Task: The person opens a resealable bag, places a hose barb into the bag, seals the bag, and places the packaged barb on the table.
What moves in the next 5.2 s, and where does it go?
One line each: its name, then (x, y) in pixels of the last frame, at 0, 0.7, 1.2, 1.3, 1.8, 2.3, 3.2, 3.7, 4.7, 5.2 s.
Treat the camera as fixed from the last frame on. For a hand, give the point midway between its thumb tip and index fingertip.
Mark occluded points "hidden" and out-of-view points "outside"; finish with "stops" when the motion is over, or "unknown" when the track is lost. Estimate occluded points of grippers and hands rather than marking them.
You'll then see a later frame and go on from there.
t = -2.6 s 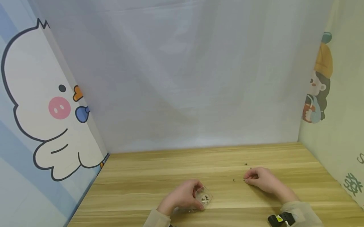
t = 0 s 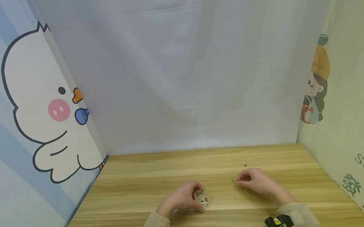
small metal hose barb: (237, 182) (231, 186) (222, 190) (219, 190) (213, 192) (209, 194) (208, 195) (205, 195) hidden hidden
right hand: (231, 179) (226, 183) (217, 186) (216, 187) (210, 188) (206, 190) (205, 191) (203, 191) (227, 174) (244, 167)

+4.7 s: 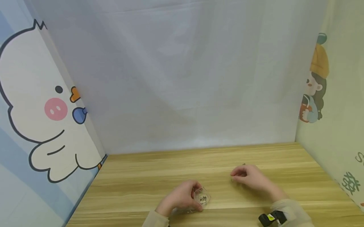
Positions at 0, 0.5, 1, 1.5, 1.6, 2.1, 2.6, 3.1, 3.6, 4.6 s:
small metal hose barb: (254, 173) (254, 173) (254, 173) (254, 173) (254, 173) (254, 173) (254, 173) (253, 172) (253, 173) (239, 174)
right hand: (226, 173) (244, 166) (247, 169) (247, 169) (247, 169) (247, 169) (247, 169) (247, 169) (247, 170) (233, 172)

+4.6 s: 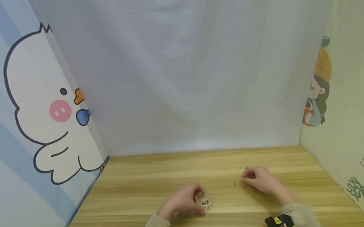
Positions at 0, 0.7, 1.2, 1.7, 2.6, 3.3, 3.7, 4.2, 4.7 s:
small metal hose barb: (242, 178) (204, 196) (204, 197) hidden hidden hidden hidden hidden hidden
right hand: (235, 175) (202, 192) (202, 193) (212, 183) (229, 180) stops

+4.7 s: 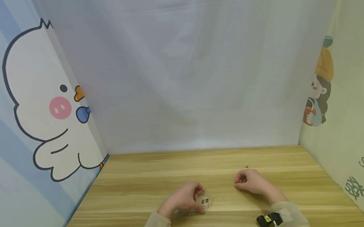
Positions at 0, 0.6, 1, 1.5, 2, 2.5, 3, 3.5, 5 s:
small metal hose barb: (235, 184) (235, 184) (233, 182) (232, 183) (219, 189) (211, 194) (206, 195) (205, 196) hidden
right hand: (230, 180) (230, 181) (227, 178) (226, 180) (215, 186) (208, 191) (202, 192) (202, 192) (220, 176)

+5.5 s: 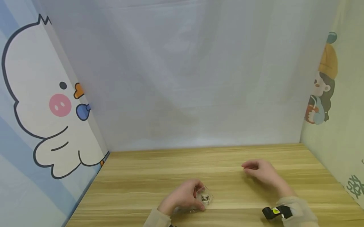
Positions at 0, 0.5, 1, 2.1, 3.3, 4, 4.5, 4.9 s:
small metal hose barb: (252, 169) (252, 169) (252, 169) (252, 170) (252, 171) (249, 171) (226, 178) (216, 185)
right hand: (237, 165) (245, 163) (246, 165) (245, 167) (246, 168) (243, 169) (222, 175) (212, 182)

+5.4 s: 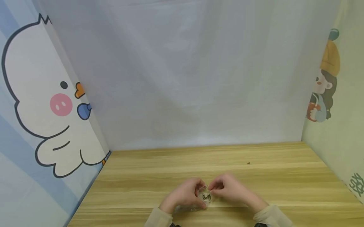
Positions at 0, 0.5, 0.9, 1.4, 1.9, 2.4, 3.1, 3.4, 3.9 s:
right hand: (207, 187) (206, 188) (206, 188) (208, 185) (219, 176) (230, 170) (239, 167) (242, 164) (243, 160)

